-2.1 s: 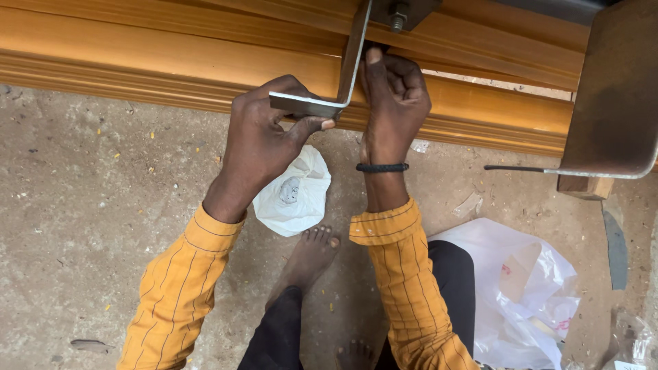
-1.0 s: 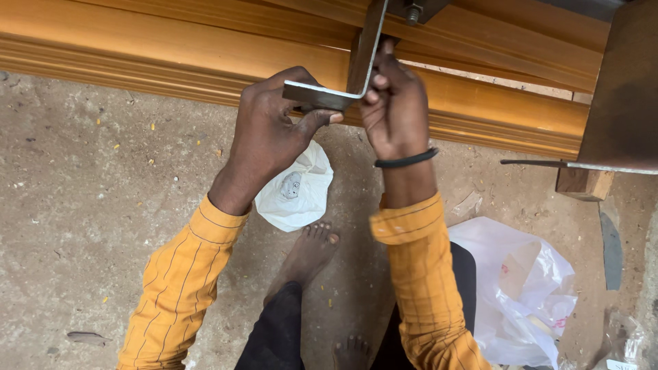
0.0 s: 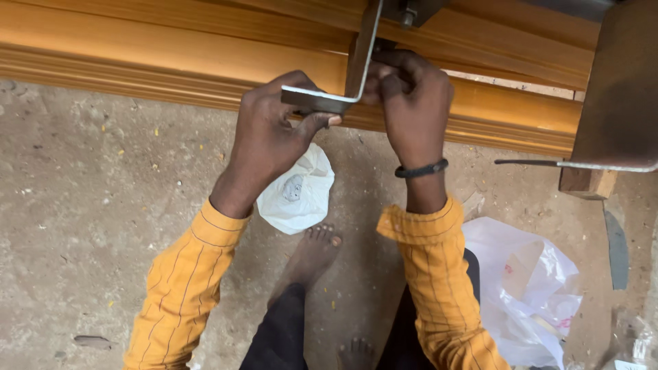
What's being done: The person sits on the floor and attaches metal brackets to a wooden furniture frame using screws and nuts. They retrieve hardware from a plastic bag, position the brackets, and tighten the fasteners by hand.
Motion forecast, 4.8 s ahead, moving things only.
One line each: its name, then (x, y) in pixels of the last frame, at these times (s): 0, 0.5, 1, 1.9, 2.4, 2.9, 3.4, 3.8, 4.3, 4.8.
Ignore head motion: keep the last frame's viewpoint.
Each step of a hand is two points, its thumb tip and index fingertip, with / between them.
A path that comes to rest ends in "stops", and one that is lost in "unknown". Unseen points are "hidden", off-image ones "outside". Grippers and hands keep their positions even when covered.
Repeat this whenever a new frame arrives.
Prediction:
bent steel bracket: (351, 66) (349, 66) (349, 68) (352, 66) (352, 67) (351, 67) (350, 87) (347, 81) (340, 86) (340, 86)
small metal screw: (376, 56) (376, 61) hidden hidden (378, 60) hidden hidden hidden hidden (343, 39)
left hand: (338, 119)/(332, 101) (338, 120)/(334, 106) (338, 121)/(330, 107) (337, 118)/(333, 104) (344, 119)/(343, 101) (345, 118)/(341, 104) (335, 115)/(330, 102) (333, 116)/(329, 100) (291, 145)/(284, 129) (287, 188)/(293, 179)
right hand: (393, 74)/(380, 62) (377, 66)/(381, 55) (377, 60)/(387, 58) (390, 74)/(377, 63) (392, 65)/(379, 51) (374, 49)/(386, 68) (363, 56)/(358, 76) (361, 60)/(362, 77) (377, 128)/(364, 141) (426, 186)/(418, 186)

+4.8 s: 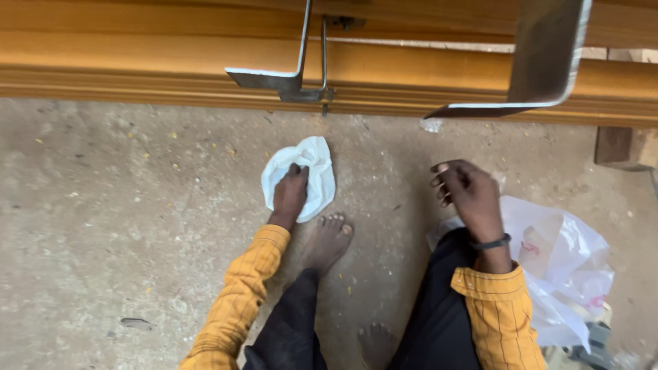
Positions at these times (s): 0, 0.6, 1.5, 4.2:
left hand: (304, 179)/(309, 170) (324, 197)/(321, 171) (288, 199)/(290, 189) unknown
right hand: (442, 166)/(433, 168) (371, 198)/(360, 207) (391, 218)/(386, 221) unknown

